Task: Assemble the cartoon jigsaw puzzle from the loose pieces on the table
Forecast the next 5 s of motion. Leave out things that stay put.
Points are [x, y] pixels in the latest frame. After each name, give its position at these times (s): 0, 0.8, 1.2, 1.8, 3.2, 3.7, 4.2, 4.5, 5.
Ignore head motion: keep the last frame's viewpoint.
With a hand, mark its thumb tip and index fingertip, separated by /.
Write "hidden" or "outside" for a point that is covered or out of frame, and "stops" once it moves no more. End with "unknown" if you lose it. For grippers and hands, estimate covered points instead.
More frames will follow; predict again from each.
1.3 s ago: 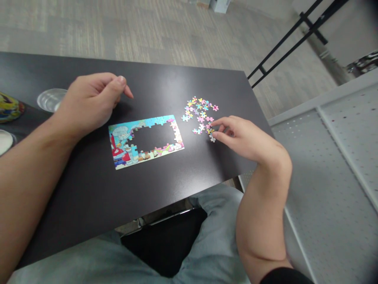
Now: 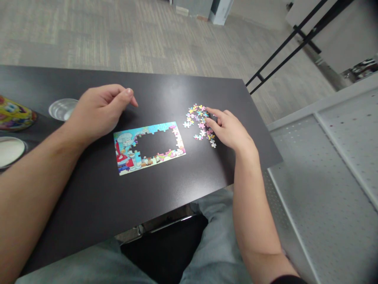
left hand: [130, 95]/[133, 107] [131, 95]/[134, 107] [138, 92]/[134, 108] [139, 91]/[134, 107] unknown
right hand: [207, 120]/[204, 110] [204, 125]/[206, 102] [199, 127]/[197, 112] [194, 139]/[199, 108] [219, 104]/[218, 98] [230, 83]/[223, 84] [215, 82]/[215, 88] [200, 88]/[208, 95] [203, 92]/[204, 97]

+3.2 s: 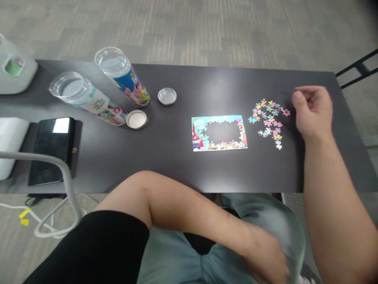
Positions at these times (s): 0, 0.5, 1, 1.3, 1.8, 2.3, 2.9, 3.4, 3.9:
right hand: [291, 98]/[292, 91] [313, 73]/[304, 73] [293, 71]/[290, 78] [275, 79]/[278, 87] [278, 83]/[273, 88] [271, 86]/[270, 89] [272, 95]/[276, 93] [264, 102]/[267, 95] [262, 106]/[267, 96]

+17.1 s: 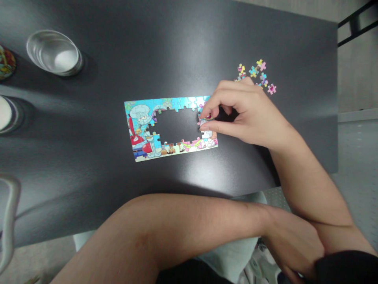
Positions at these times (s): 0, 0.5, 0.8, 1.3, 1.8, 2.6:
right hand: [198, 128]/[201, 122] [200, 125]/[203, 117] [263, 56]/[260, 60] [262, 68]/[261, 66] [263, 66]/[259, 67] [255, 90]/[259, 76]

